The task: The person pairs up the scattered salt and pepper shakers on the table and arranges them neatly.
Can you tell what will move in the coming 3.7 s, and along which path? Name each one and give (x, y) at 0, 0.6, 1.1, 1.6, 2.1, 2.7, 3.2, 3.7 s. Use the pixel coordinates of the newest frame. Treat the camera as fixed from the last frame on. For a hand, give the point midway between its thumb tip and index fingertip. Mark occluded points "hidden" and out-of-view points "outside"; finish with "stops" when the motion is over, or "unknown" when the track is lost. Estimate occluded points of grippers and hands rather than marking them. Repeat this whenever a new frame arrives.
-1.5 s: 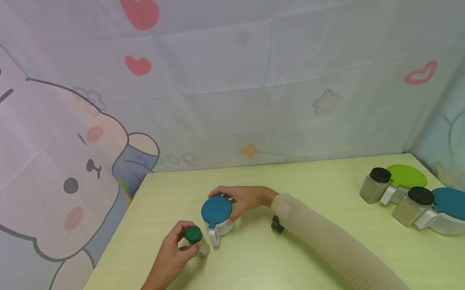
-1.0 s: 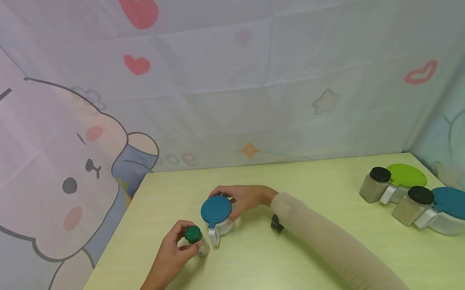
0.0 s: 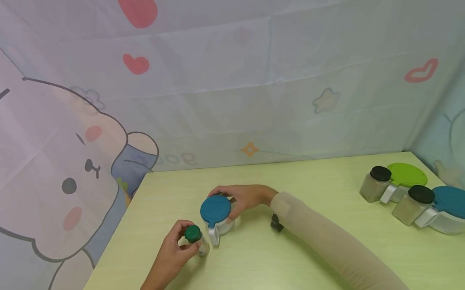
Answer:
left hand: (200, 228) (200, 228) (200, 228) (200, 220) (200, 207) (210, 196) (220, 190) (230, 188)

